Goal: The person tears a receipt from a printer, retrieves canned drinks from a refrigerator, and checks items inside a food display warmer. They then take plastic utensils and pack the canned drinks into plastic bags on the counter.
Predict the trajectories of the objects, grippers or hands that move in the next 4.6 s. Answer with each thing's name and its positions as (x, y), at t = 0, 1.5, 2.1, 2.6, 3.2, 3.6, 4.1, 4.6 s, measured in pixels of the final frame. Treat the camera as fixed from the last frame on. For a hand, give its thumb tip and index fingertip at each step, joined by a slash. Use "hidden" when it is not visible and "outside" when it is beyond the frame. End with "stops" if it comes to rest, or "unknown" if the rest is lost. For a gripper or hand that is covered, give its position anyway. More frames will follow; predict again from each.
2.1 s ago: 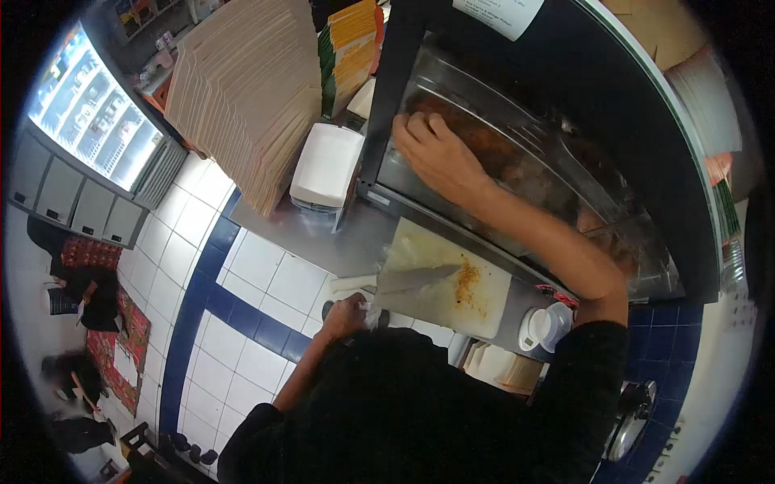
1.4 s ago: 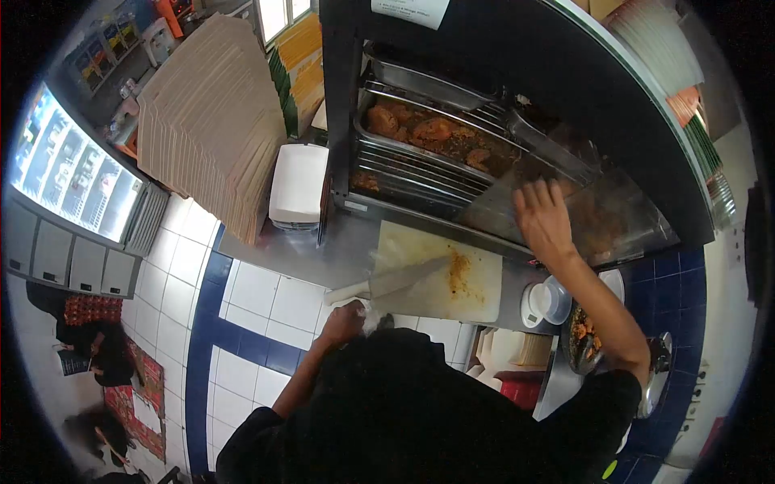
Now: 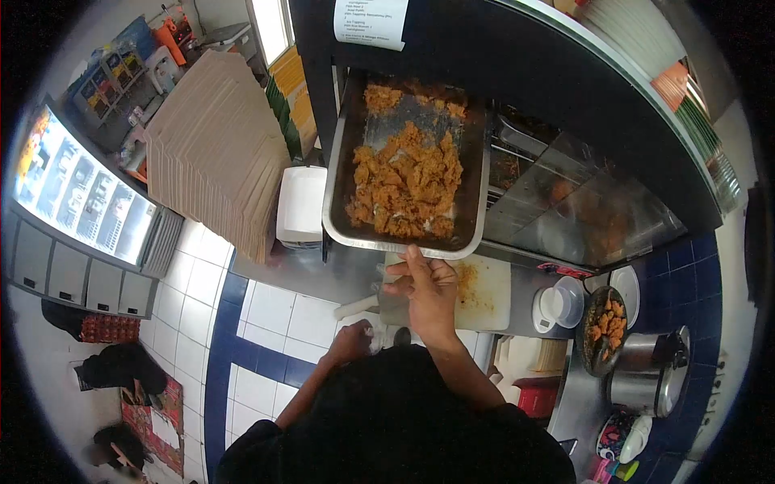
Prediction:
sliding glass warmer door: (569, 206) (578, 205) (547, 205) (457, 172) stops
metal tray of fried chicken pieces: (408, 169) (424, 103) stops
clear plastic bag: (377, 339) (402, 339) (406, 341) (378, 341) (348, 346) (377, 372) (386, 436) (392, 413)
left hand: (370, 338)/(368, 331) (393, 338)/(392, 329) (400, 336)/(399, 326) (371, 338)/(370, 330) (351, 342)/(351, 332) (369, 369)/(371, 362) (376, 438)/(371, 426) (378, 417)/(377, 404)
right hand: (414, 248)/(398, 258) (518, 209)/(527, 193) (480, 204)/(493, 180) (370, 179)/(374, 152) (385, 208)/(407, 183) (367, 376)/(381, 368) (385, 431)/(388, 432) (395, 421)/(400, 422)

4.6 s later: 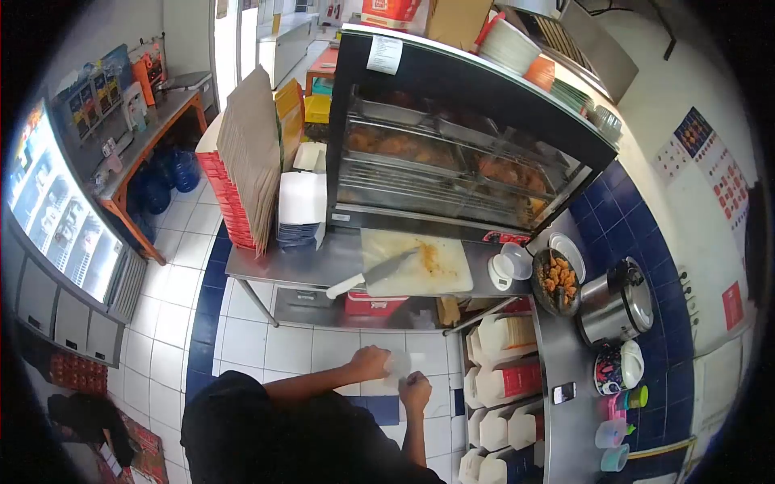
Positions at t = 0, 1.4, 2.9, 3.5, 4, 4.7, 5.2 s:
clear plastic bag: (400, 369) (416, 352) (475, 444) outside outside hidden hidden
left hand: (389, 374)/(384, 363) (403, 351)/(405, 347) (463, 425)/(463, 422) outside outside unknown
right hand: (404, 379)/(408, 379) (414, 354)/(420, 354) (493, 459)/(494, 459) outside outside unknown

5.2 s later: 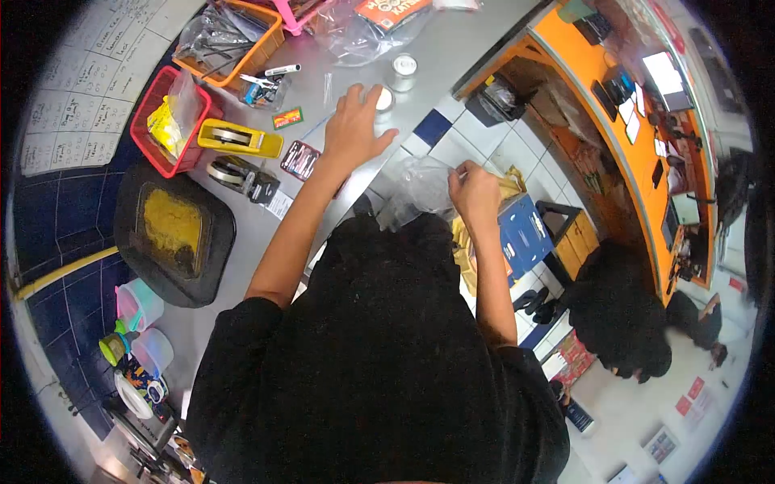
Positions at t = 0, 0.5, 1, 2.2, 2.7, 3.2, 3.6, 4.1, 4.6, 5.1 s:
clear plastic bag: (419, 186) (417, 138) (410, 124) (405, 119) (380, 124) (422, 118) (460, 141) (455, 161) (471, 156) (474, 159)
silver drink can: (383, 103) (391, 71) (398, 100) (393, 102) (391, 102) (439, 103) (473, 131) (460, 151) (478, 147) (482, 151)
left hand: (393, 133)/(380, 95) (388, 95)/(372, 69) (403, 122)/(387, 98) (384, 102)/(371, 99) (371, 107)/(370, 117) (406, 99)/(404, 102) (445, 143)/(443, 132) (436, 159)/(437, 153) (461, 175)/(447, 157) (459, 180)/(452, 171)
right hand: (452, 173)/(459, 176) (424, 114)/(431, 119) (410, 105)/(418, 109) (411, 101)/(412, 99) (386, 128)/(393, 100) (430, 128)/(443, 103) (463, 151)/(483, 137) (473, 166)/(471, 164) (472, 150)/(467, 147) (480, 153)/(476, 150)

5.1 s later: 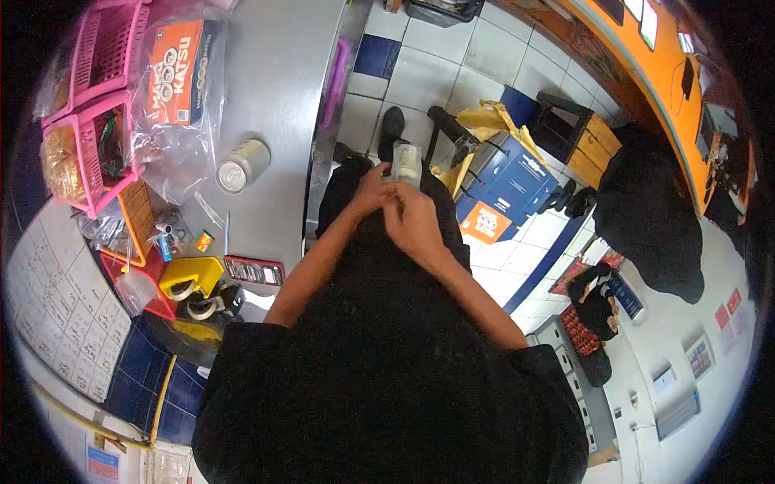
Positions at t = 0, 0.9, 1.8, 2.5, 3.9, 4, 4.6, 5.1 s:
clear plastic bag: (404, 169) (394, 161) (373, 170) (372, 183) (226, 261) (224, 263) (224, 255) (206, 279)
silver drink can: (407, 163) (392, 154) (382, 154) (381, 174) (236, 221) (236, 222) (237, 219) hidden
silver drink can: (243, 165) (243, 165) (264, 199) (361, 166) (207, 250) (205, 252) (209, 245) (205, 256)
left hand: (401, 187)/(393, 167) (375, 171)/(373, 173) (292, 193)/(217, 188) (380, 177)/(346, 157) (218, 255)/(191, 254) (219, 254)/(190, 254) (222, 247)/(191, 250) (219, 283)/(192, 278)
right hand: (392, 200)/(388, 194) (421, 160)/(415, 157) (429, 146)/(406, 139) (381, 215)/(361, 207) (255, 239)/(222, 206) (246, 238)/(215, 208) (245, 234)/(217, 208) (221, 311)/(197, 267)

